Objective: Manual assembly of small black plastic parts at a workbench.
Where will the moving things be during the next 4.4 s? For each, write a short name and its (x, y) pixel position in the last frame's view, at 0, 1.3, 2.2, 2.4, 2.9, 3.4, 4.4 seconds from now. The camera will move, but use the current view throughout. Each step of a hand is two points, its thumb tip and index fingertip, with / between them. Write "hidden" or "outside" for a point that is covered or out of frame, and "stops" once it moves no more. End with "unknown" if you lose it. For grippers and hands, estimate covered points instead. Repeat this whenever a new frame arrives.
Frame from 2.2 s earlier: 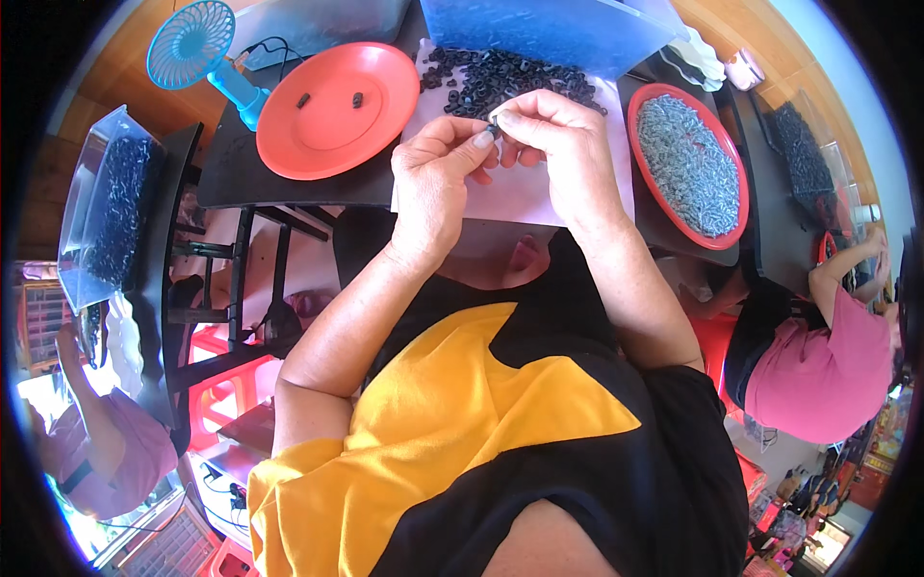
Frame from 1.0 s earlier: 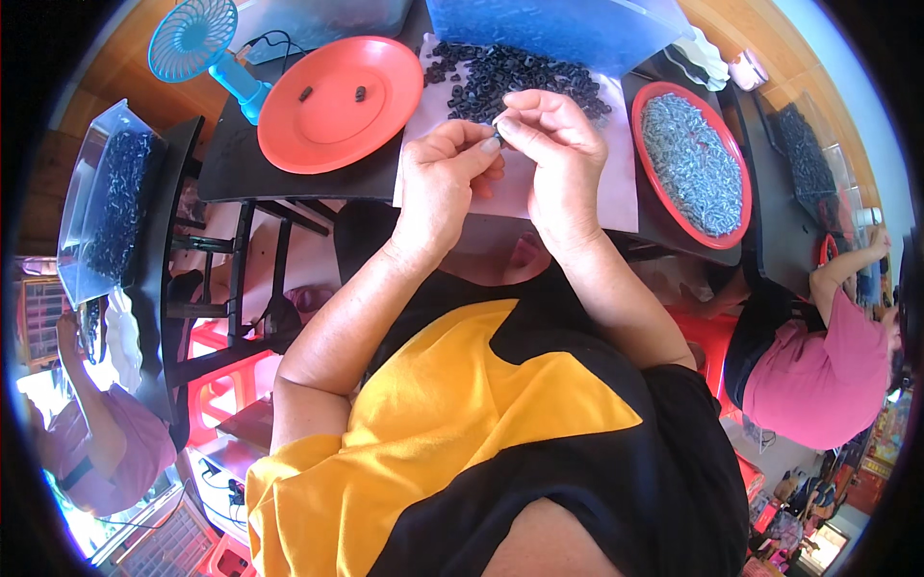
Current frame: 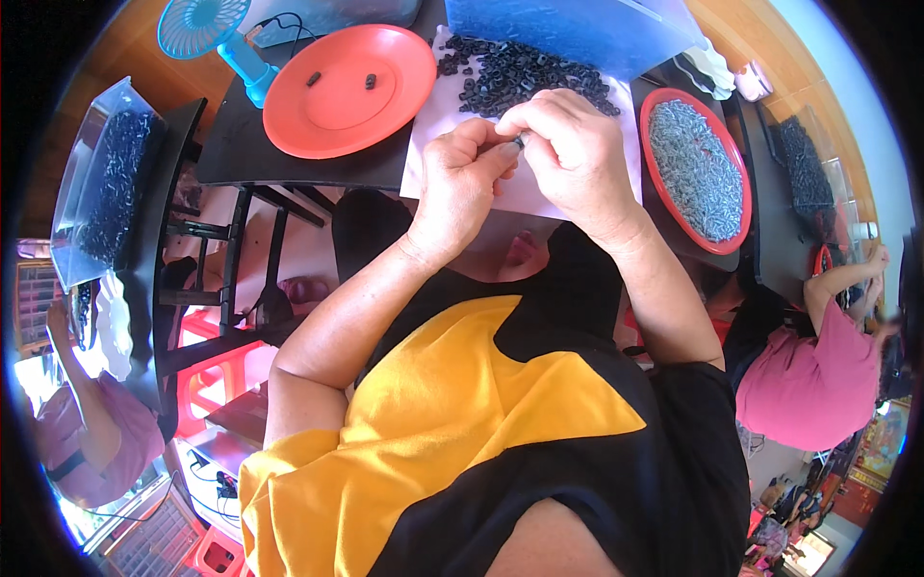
left hand: (513, 147)/(516, 147) (497, 152)/(509, 144) (507, 146)/(515, 152) (509, 146)/(516, 152) (512, 149)/(518, 153) (514, 157)/(519, 161) (507, 163)/(515, 167)
right hand: (536, 128)/(516, 122) (500, 165)/(499, 138) (537, 145)/(520, 133) (537, 136)/(521, 126) (538, 135)/(521, 131) (536, 140)/(517, 133) (502, 175)/(502, 161)

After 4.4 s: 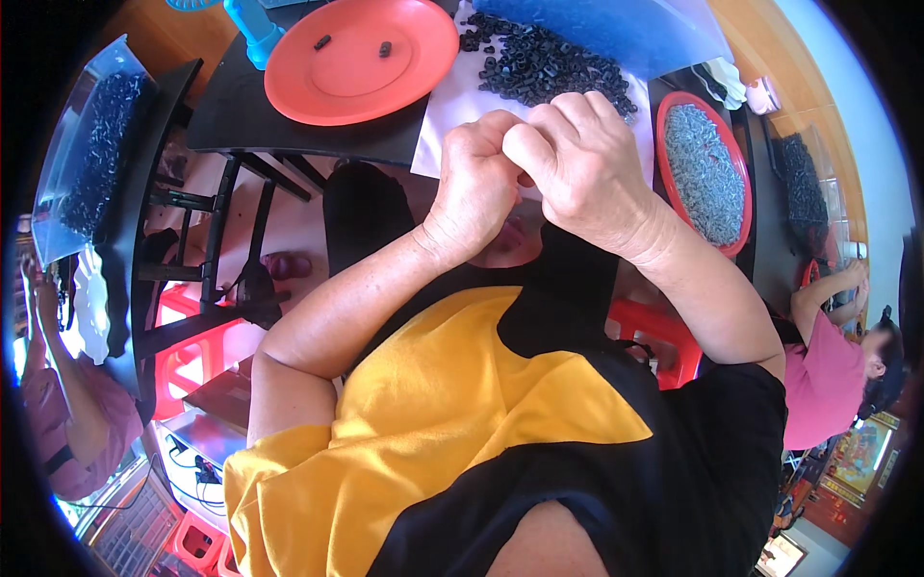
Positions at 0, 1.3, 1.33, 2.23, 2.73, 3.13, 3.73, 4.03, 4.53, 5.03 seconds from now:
left hand: (525, 147)/(532, 153) (517, 135)/(543, 133) (513, 135)/(540, 133) (449, 71)/(449, 62) (549, 128)/(548, 120) (561, 103)/(558, 115) (538, 68)/(531, 62) (517, 89)/(522, 78) (533, 62)/(528, 56) (518, 119)/(524, 112)
right hand: (521, 159)/(524, 145) (523, 152)/(529, 127) (522, 154)/(527, 129) (622, 130)/(628, 118) (599, 137)/(603, 124) (573, 121)/(577, 108) (602, 107)/(610, 102) (595, 107)/(603, 101) stops

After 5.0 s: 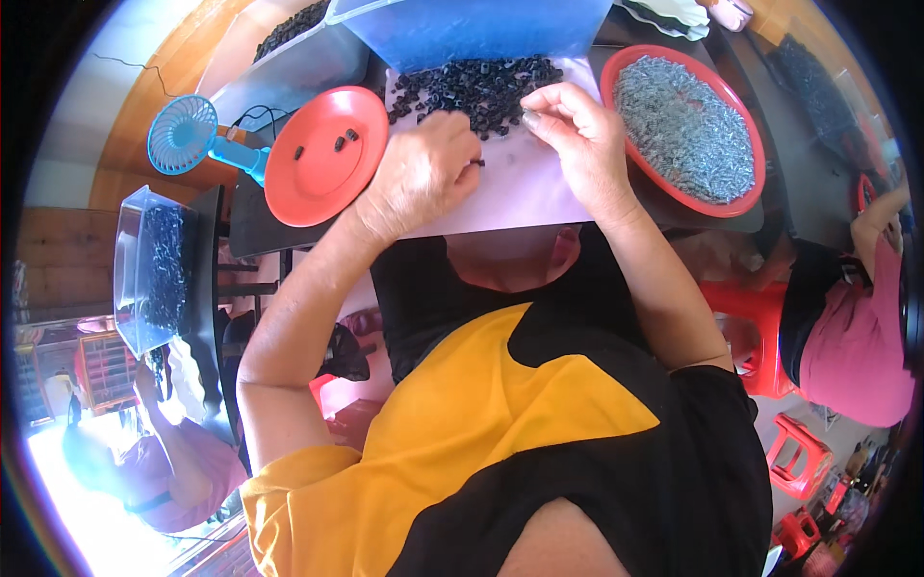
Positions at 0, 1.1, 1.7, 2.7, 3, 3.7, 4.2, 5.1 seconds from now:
small black plastic assembly: (478, 162) (470, 175) hidden hidden (501, 157) (510, 164) (491, 165) (477, 160)
left hand: (468, 157)/(468, 150) (466, 186)/(456, 171) (460, 181)/(458, 167) (484, 157)/(498, 158) (485, 154)/(505, 153) (500, 163)/(515, 162) (482, 170)/(494, 166) (467, 162)/(480, 159)
right hand: (527, 120)/(532, 108) (530, 155)/(534, 146) (525, 165)/(530, 157) (494, 181)/(454, 143) (508, 169)/(480, 122) (510, 171)/(513, 158) (510, 91)/(503, 85) (498, 95)/(498, 92)

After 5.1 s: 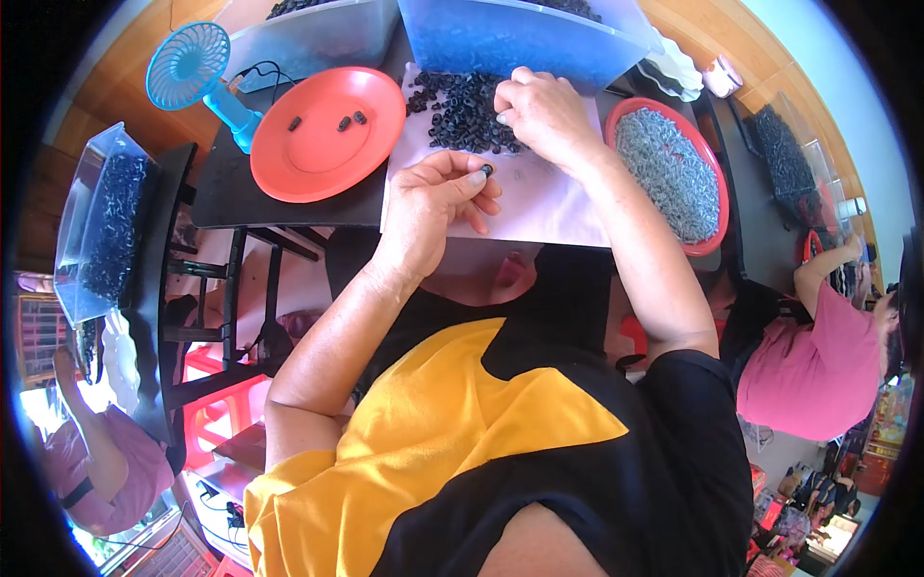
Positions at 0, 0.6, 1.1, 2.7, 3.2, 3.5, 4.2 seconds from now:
small black plastic assembly: (487, 170) (467, 109) (471, 87) (478, 133) (473, 148) (479, 156) (488, 167)
small black plastic insert: hidden (458, 184) (455, 156) hidden hidden hidden hidden
left hand: (477, 169)/(488, 169) (452, 110)/(462, 106) (459, 90)/(469, 90) (465, 135)/(472, 136) (466, 151)/(472, 151) (471, 160)/(476, 158) (482, 168)/(486, 168)
right hand: (506, 114)/(506, 111) (468, 174)/(468, 171) (469, 158)/(460, 151) (490, 123)/(480, 121) (485, 139)/(478, 135) (492, 147)/(483, 136) (498, 155)/(486, 152)

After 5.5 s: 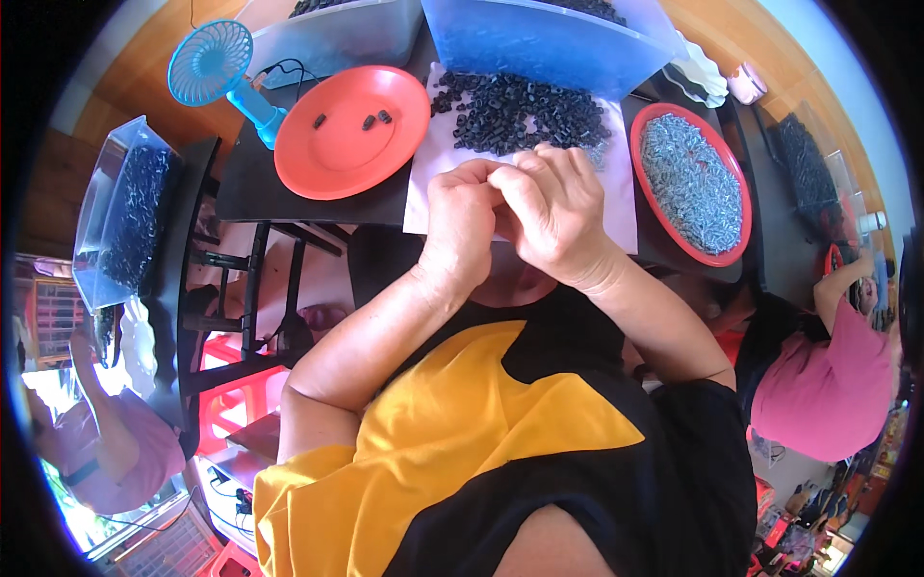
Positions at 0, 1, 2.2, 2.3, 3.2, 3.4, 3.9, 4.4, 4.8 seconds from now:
left hand: (506, 183)/(522, 179) (506, 178)/(515, 186) (510, 192)/(516, 197) (511, 193)/(516, 199) (510, 196)/(515, 195) (512, 188)/(513, 194) (508, 192)/(514, 183) (519, 174)/(530, 187) (513, 171)/(529, 177)
right hand: (501, 200)/(504, 178) (535, 166)/(520, 157) (504, 205)/(509, 189) (504, 205)/(510, 190) (500, 198)/(502, 187) (504, 201)/(503, 192) (517, 203)/(499, 184) (541, 180)/(521, 169) (537, 173)/(528, 163)

